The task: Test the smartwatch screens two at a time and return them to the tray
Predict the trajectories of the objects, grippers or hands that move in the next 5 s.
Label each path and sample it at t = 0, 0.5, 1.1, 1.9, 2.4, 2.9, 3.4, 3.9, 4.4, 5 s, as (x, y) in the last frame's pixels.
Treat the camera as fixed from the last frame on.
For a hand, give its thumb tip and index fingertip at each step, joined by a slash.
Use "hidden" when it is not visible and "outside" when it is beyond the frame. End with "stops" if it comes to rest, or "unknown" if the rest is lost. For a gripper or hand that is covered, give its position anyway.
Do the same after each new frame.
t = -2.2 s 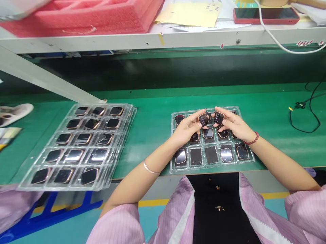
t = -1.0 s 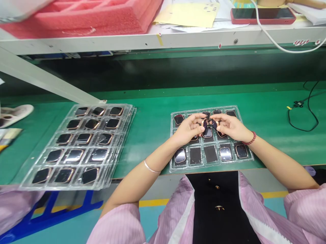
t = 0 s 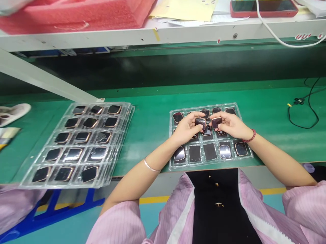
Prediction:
rose-gold smartwatch body: (201, 123) (195, 154) (194, 151) stops
rose-gold smartwatch body: (216, 123) (211, 151) stops
rose-gold smartwatch body: (225, 151) (226, 150) (227, 149) (205, 114) (206, 115) (206, 117) stops
rose-gold smartwatch body: (241, 149) (241, 149) (242, 148) (219, 114) (218, 116) (220, 115) (222, 118) stops
left hand: (206, 127)/(205, 116) (197, 147)/(199, 146) (228, 151)/(228, 149) (206, 115)/(206, 104) (207, 116)/(209, 109) (206, 121)/(208, 112) (208, 122)/(208, 114) stops
right hand: (216, 128)/(209, 119) (206, 151)/(204, 147) (241, 148)/(243, 148) (220, 117)/(213, 107) (219, 118)/(213, 110) (219, 120)/(212, 110) (217, 120)/(214, 115) (215, 120)/(213, 116) (216, 121)/(214, 117) (218, 124)/(214, 117)

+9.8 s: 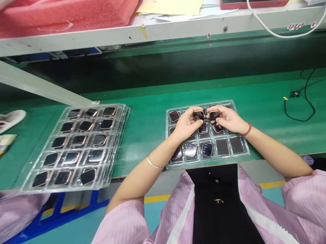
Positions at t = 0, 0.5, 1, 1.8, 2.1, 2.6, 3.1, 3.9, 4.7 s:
right hand: (216, 122)/(207, 112) (215, 123)/(206, 113) (215, 121)/(207, 113) (219, 123)/(207, 112) (217, 123)/(207, 112) (215, 122)/(207, 113) (215, 122)/(207, 114) (215, 121)/(207, 115) (212, 120)/(209, 119)

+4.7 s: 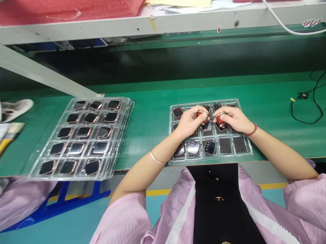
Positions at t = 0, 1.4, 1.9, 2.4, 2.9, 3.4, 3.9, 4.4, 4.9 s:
rose-gold smartwatch body: (202, 116) (202, 113) (204, 114) (204, 115) (205, 114) (204, 114) (202, 113) (201, 109) (195, 103)
rose-gold smartwatch body: (221, 118) (222, 111) (222, 112) (225, 113) (224, 113) (221, 112) (220, 112) (220, 108) (223, 107)
left hand: (209, 115)/(207, 114) (206, 119)/(206, 106) (206, 118)/(208, 105) (206, 116)/(210, 109) (206, 115)/(210, 108) (207, 119)/(209, 107) (206, 119)/(207, 106) (208, 118)/(205, 100) (189, 95)/(205, 105)
right hand: (215, 118)/(212, 117) (219, 119)/(214, 106) (218, 118)/(215, 108) (219, 116)/(217, 113) (220, 116)/(216, 111) (220, 117)/(214, 108) (220, 118)/(213, 108) (218, 119)/(215, 98) (221, 115)/(217, 100)

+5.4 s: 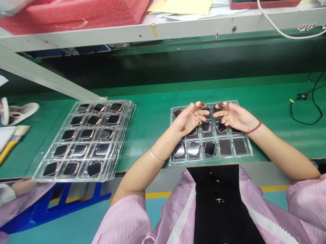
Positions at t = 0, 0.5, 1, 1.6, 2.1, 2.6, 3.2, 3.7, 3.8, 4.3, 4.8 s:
rose-gold smartwatch body: (199, 105) (205, 115) (205, 116) (205, 116) (205, 116) (204, 116) (209, 117) (208, 115) (205, 115) (200, 109) (232, 238)
rose-gold smartwatch body: (222, 105) (222, 113) (222, 114) (222, 115) (221, 115) (220, 116) (224, 117) (224, 116) (220, 117) (220, 114) (229, 105)
left hand: (197, 102)/(205, 106) (207, 121)/(210, 108) (207, 121)/(210, 109) (207, 122)/(210, 111) (207, 122)/(210, 111) (209, 121)/(210, 111) (209, 117)/(213, 113) (207, 118)/(213, 110) (207, 121)/(212, 110) (205, 117)/(206, 105) outside/(252, 237)
right hand: (225, 104)/(216, 108) (217, 121)/(215, 108) (218, 121)/(214, 110) (218, 120)/(214, 111) (219, 122)/(214, 112) (219, 122)/(213, 112) (218, 117)/(215, 115) (217, 120)/(214, 115) (216, 123)/(214, 114) (218, 121)/(213, 111) (232, 97)/(224, 97)

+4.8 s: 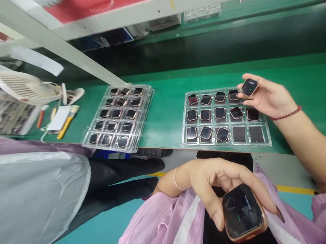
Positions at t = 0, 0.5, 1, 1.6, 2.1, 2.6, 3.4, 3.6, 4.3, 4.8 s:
rose-gold smartwatch body: (243, 212) (200, 149) (207, 107) (218, 97) (196, 107) (191, 91) (214, 100) (214, 100) (220, 99) (221, 100)
rose-gold smartwatch body: (249, 87) (242, 177) (255, 143) (240, 96) (252, 92) (274, 83) (234, 100) (233, 102) (232, 100) (230, 101)
left hand: (220, 224)/(265, 218) (193, 158)/(204, 138) (215, 110)/(213, 99) (220, 100)/(221, 92) (196, 117)/(210, 90) (202, 91)/(205, 75) (219, 105)/(220, 96) (219, 104)/(219, 95) (222, 106)/(223, 93) (222, 105)/(222, 94)
right hand: (254, 77)/(243, 78) (259, 194)/(226, 172) (266, 131)/(232, 129) (234, 100)/(230, 91) unknown

